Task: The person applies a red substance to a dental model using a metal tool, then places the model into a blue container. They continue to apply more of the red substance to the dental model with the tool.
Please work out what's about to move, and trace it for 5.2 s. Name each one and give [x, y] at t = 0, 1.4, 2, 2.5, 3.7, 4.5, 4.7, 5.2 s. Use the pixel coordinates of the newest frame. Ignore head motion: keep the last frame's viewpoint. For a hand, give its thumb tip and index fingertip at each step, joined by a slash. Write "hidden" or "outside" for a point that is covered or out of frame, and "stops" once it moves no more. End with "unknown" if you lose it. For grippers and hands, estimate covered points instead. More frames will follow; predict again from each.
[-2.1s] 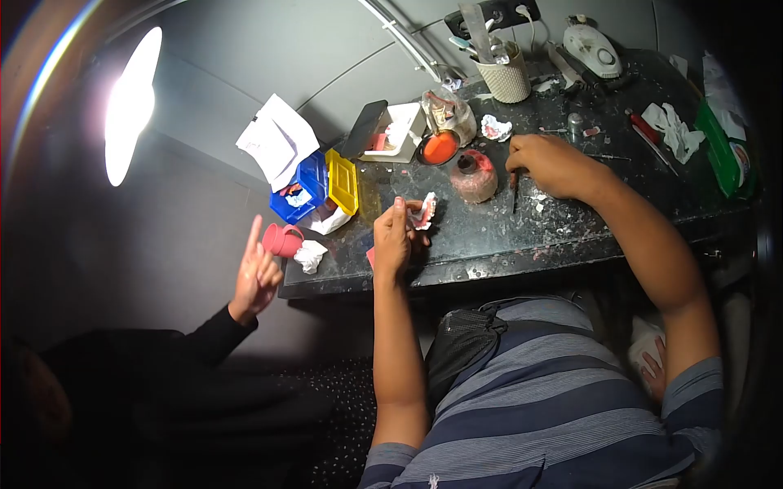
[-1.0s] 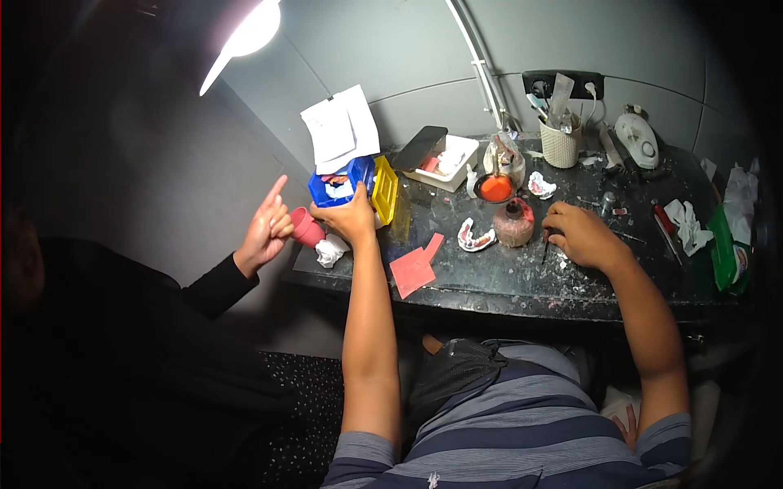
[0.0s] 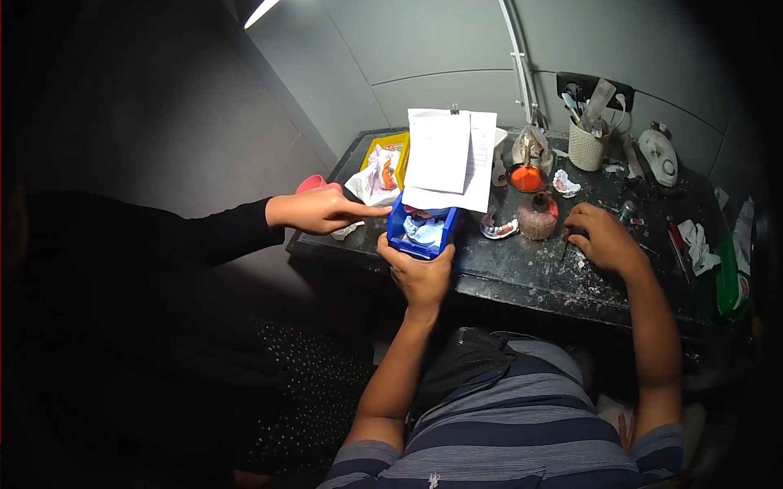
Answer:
blue bin with clipped papers: [423, 227] [431, 236] [431, 236] [431, 236] [431, 236] [375, 198] [357, 149] [374, 153]
crumpled paper with orange-and-white dental cast: [377, 175] [378, 169] [354, 147] [347, 141] [378, 176] [378, 176] [378, 176] hidden
left hand: [448, 242]/[391, 230] [389, 199]/[378, 192] [351, 167]/[350, 173] [348, 156]/[348, 162] [375, 210]/[374, 211] [399, 202]/[354, 192] [376, 155]/[328, 142] [394, 157]/[371, 147]

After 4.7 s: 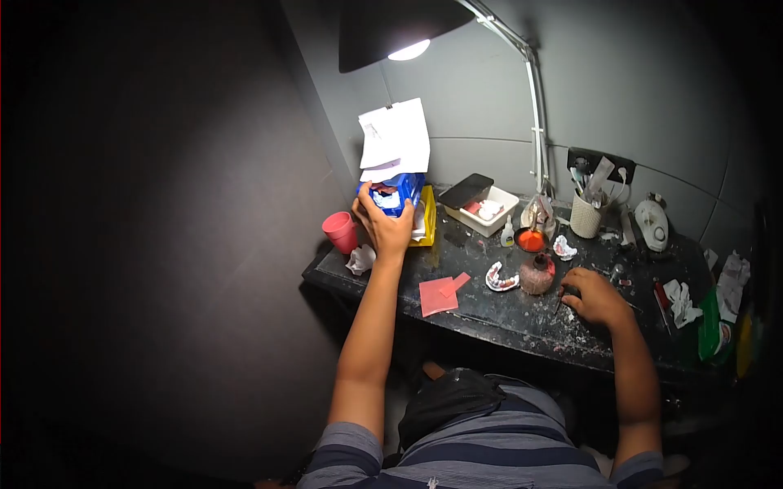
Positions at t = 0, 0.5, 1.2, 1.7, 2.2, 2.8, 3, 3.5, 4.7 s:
blue bin with clipped papers: [390, 196] [402, 202] stops
left hand: [407, 203]/[369, 184] [420, 208]/[402, 196] [426, 208]/[401, 196] [428, 216]/[372, 201] [428, 219]/[374, 202] [429, 221]/[373, 205] stops

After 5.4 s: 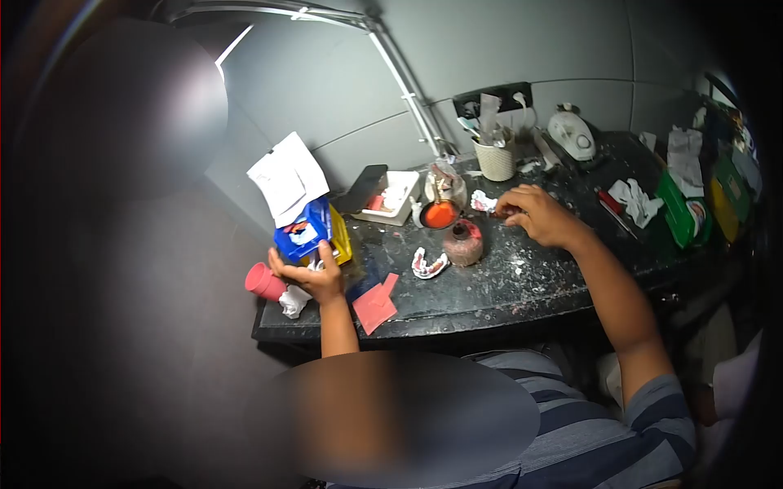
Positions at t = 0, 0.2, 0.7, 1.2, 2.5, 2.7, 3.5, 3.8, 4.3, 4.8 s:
white dental model with red wax: [428, 265] [428, 265] [428, 265] [429, 266] [404, 256] [413, 256] [414, 258] [413, 257] [416, 254] [418, 254]
wax knife with wooden handle: [504, 210] [509, 200] [500, 189] [500, 191] [495, 198] [480, 217] [470, 234] [473, 228] [470, 233] [472, 236]
left hand: [322, 242]/[271, 249] [323, 249]/[283, 249] [413, 257]/[401, 241] [439, 275]/[412, 239] [410, 264]/[381, 243] [416, 263]/[392, 246] [416, 263]/[390, 251] [416, 263]/[390, 250] [416, 263]/[397, 248] [418, 262]/[401, 247]
right hand: [508, 223]/[505, 214] [508, 210]/[502, 199] [501, 197]/[497, 189] [499, 200]/[494, 189] [499, 203]/[491, 196] [487, 223]/[475, 213] [475, 242]/[462, 229] [479, 237]/[466, 223] [473, 243]/[464, 228] [470, 246]/[463, 230]

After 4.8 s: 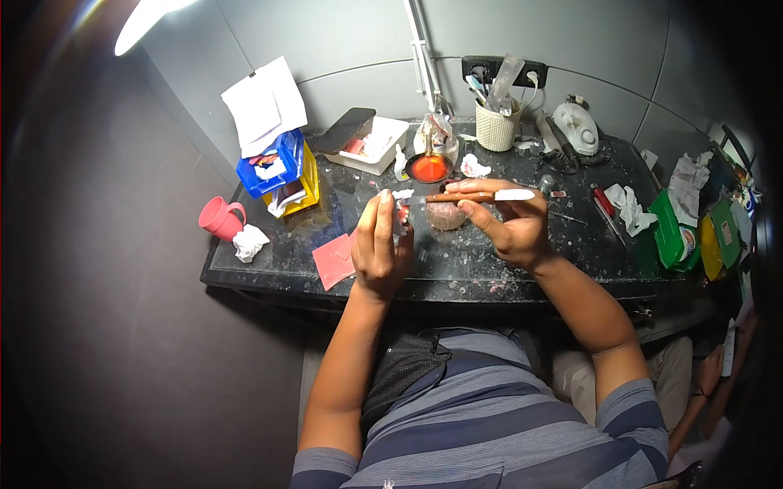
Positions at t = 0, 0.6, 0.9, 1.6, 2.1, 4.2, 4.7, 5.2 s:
wax knife with wooden handle: [471, 197] [488, 169] [488, 172] [468, 194] [484, 190] hidden [566, 266] [566, 266]
right hand: [468, 208]/[461, 189] [493, 175]/[488, 161] [490, 182]/[486, 166] [463, 203]/[458, 190] [474, 199]/[472, 187] unknown

